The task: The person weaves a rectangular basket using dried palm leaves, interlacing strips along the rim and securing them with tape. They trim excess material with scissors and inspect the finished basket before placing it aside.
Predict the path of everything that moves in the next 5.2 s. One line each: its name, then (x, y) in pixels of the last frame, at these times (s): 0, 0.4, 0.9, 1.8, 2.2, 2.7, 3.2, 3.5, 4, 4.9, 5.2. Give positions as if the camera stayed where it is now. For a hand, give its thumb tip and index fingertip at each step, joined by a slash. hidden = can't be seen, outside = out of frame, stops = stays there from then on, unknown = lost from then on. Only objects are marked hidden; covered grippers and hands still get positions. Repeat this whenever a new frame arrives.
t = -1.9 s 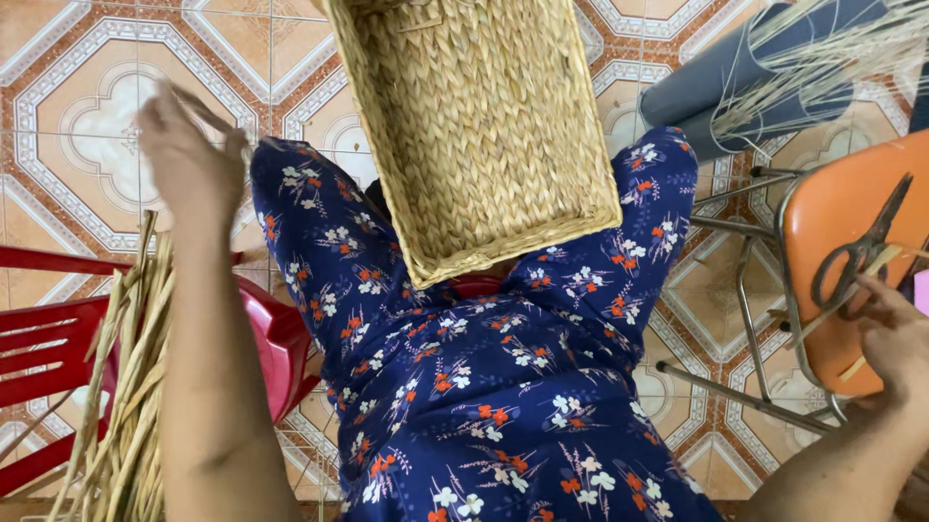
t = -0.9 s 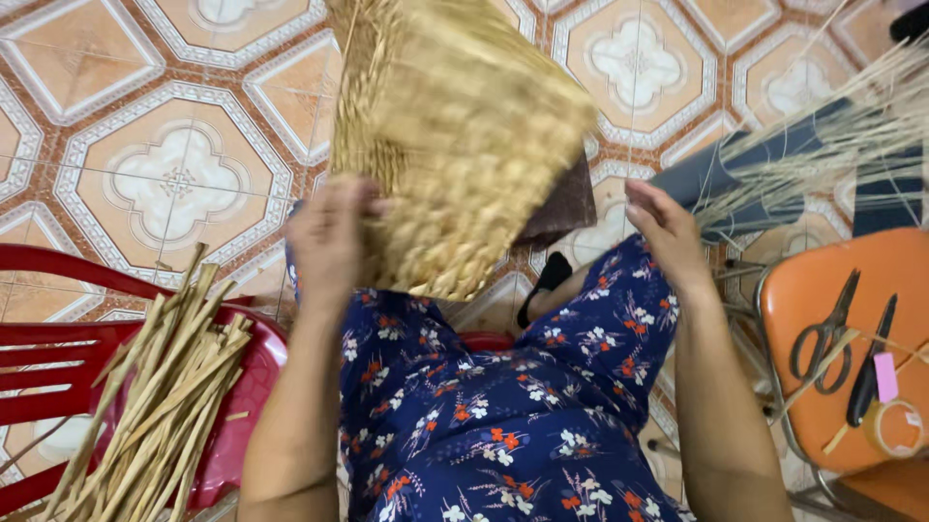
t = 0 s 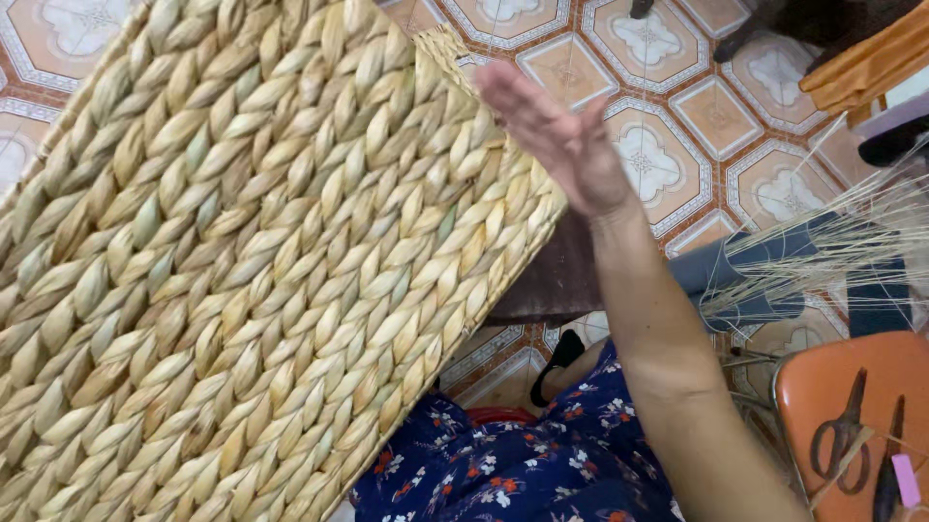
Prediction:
rectangular woven basket: (247, 254) (317, 296) (452, 294) (482, 241) (478, 242) (475, 241) (477, 234) (476, 235) (471, 239) (464, 233) (473, 233)
left hand: (188, 337)/(198, 321) (196, 342)/(205, 324) (237, 298)/(239, 278) (363, 272)/(342, 229) (366, 275)/(341, 242) (361, 275)/(351, 248) (348, 271)/(344, 250) (350, 266)/(329, 242) (349, 284)/(337, 254) (344, 289)/(321, 255) (336, 292)/(314, 258)
right hand: (605, 100)/(515, 75) (555, 159)/(506, 158) (676, 221)/(627, 181) (665, 278)/(629, 258) (639, 281)/(623, 255) (635, 279)/(620, 253) (626, 277)/(614, 250) (625, 280)/(614, 253) (623, 292)/(618, 255) (647, 319)/(666, 267) (649, 322)/(670, 268)

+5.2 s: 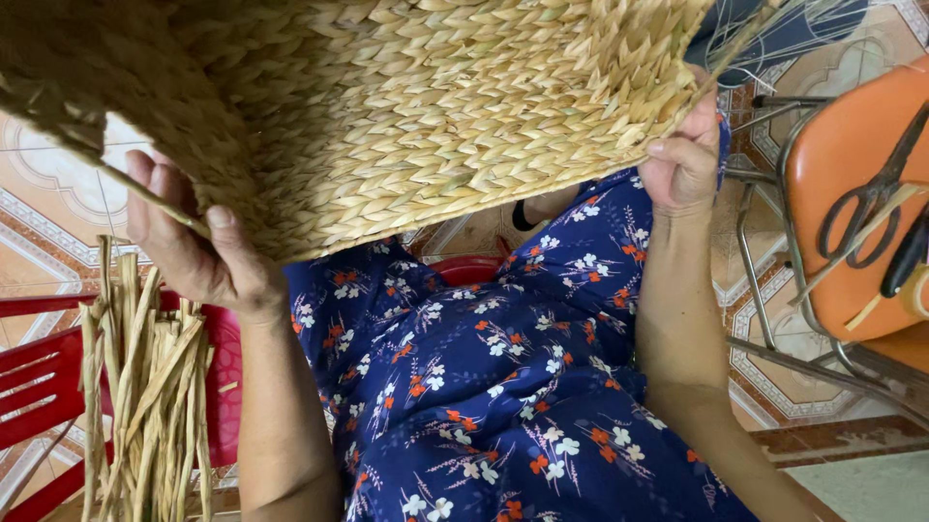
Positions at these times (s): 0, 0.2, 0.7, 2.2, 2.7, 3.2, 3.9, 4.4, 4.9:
rectangular woven basket: (399, 80) (407, 88) (462, 123) (463, 129) (461, 131) (452, 128) stops
left hand: (213, 211)/(156, 173) (207, 218)/(153, 177) (239, 240)/(195, 199) (264, 228)/(215, 186) (261, 226)/(216, 184) (264, 223)/(216, 184) (269, 217)/(222, 177) (276, 208)/(230, 167) (267, 232)/(226, 193)
right hand: (653, 147)/(679, 62) (659, 156)/(683, 71) (672, 208)/(712, 137) (568, 151)/(569, 144) (582, 170)/(565, 165) (572, 169)/(559, 164) (475, 121)/(479, 115) (501, 138)/(480, 133) (552, 100)/(537, 95)

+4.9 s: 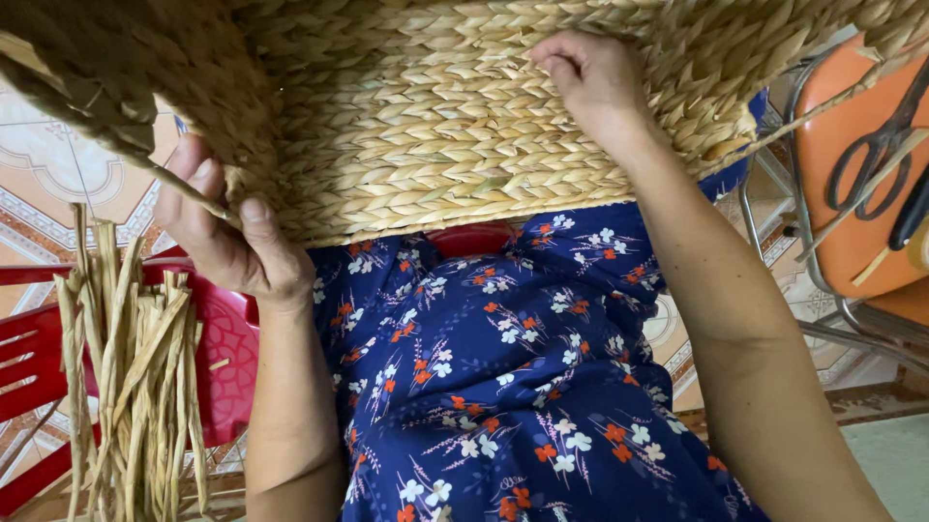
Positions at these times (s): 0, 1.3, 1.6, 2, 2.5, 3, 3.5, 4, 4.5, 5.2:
rectangular woven basket: (436, 80) (463, 49) (488, 35) outside outside outside outside outside stops
left hand: (252, 208)/(207, 167) (243, 150)/(206, 97) (239, 131)/(209, 80) (287, 49)/outside (348, 19)/outside (380, 0)/outside (415, 21)/(416, 10) (427, 15)/(430, 5) (405, 28)/(411, 18) (397, 25)/(401, 13)
right hand: (553, 61)/(537, 56) (716, 128)/(762, 70) (705, 133)/(727, 95) outside outside unknown

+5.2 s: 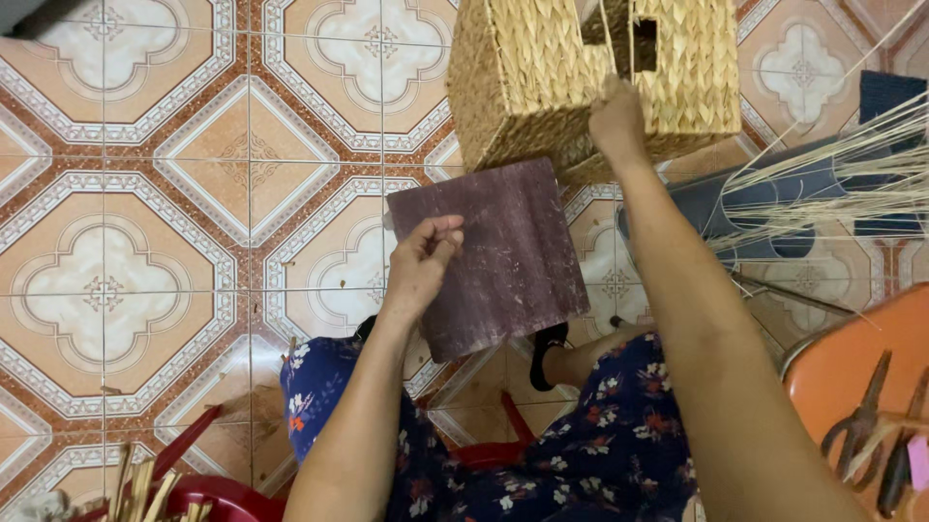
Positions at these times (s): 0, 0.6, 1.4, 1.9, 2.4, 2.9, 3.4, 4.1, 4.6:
rectangular woven basket: (530, 80) (302, 429) stops
dark brown wooden stool: (489, 258) (472, 240) (458, 319) stops
red plastic chair: (181, 486) (181, 486) (181, 486) (181, 486) (181, 486) (181, 486) (181, 486) (192, 434) (159, 413)
bundle of dried palm leaves: (145, 490) (145, 490) (145, 490) (145, 490) (145, 490) (145, 490) outside (267, 424) (254, 430)
left hand: (457, 236)/(460, 221) (453, 257)/(452, 233) outside outside outside outside outside (250, 431)/(223, 398) (278, 400)/(230, 372)
right hand: (602, 100)/(610, 68) (548, 245)/(538, 223) (552, 258)/(544, 239) (552, 260)/(544, 243) (525, 257)/(517, 240) (388, 264)/(368, 251) (169, 430)/(139, 365) (242, 273)/(238, 269) (301, 400)/(250, 366)

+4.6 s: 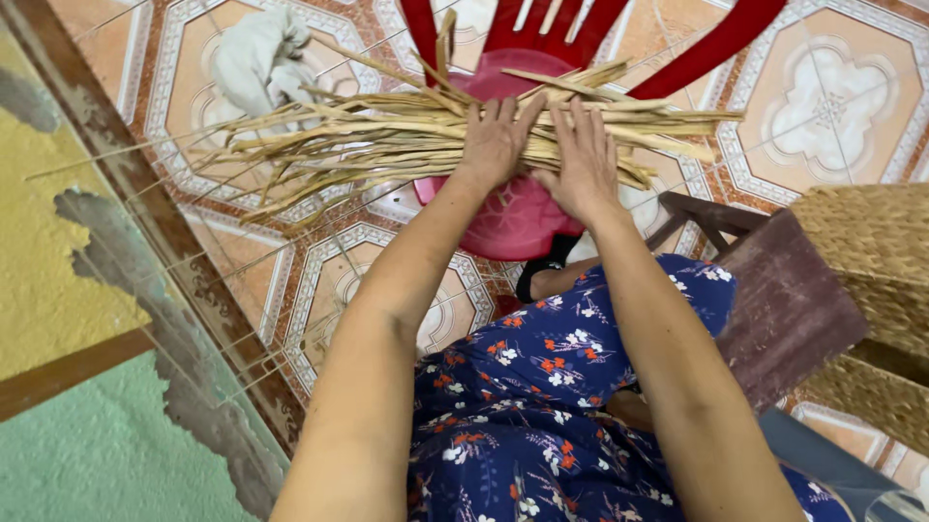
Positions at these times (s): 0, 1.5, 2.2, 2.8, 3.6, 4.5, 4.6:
red plastic chair: (530, 87) (530, 87) (530, 87) (530, 87) (530, 87) (585, 44) (580, 45)
bundle of dried palm leaves: (464, 138) (444, 117) (743, 247) stops
rectangular wire basket frame: (189, 268) (99, 261) (500, 394) outside outside outside outside
left hand: (523, 149)/(543, 90) (54, 298)/(65, 283) unknown
right hand: (542, 172)/(565, 107) (530, 151)/(532, 96) (612, 178)/(640, 116) outside (717, 319)/(726, 300) outside outside

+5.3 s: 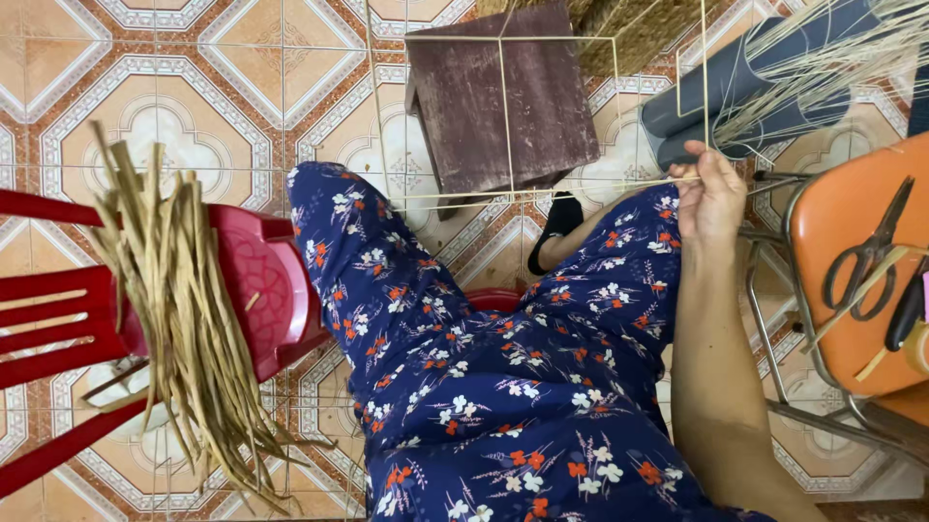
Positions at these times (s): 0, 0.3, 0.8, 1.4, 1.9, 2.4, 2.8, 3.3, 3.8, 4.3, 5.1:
dark brown wooden stool: (502, 101) (502, 101) (502, 101) (493, 114) (509, 152) (518, 144) stops
red plastic chair: (142, 295) (132, 306) (295, 239) stops
rectangular wire basket frame: (537, 87) (551, 88) (571, 70) (550, 73) (505, 112) (511, 103) (536, 97) stops
yellow tape roll: outside outside outside outside outside outside outside outside (928, 201) (628, 181) (542, 176)
right hand: (710, 145)/(694, 140) (726, 156)/(711, 149) (743, 162)/(728, 151) (724, 152)/(709, 145) (683, 162)/(670, 153) (691, 176)/(679, 169) (768, 208)/(774, 192) outside (883, 260)/(899, 248) (651, 245)/(642, 215) (585, 247)/(597, 208)

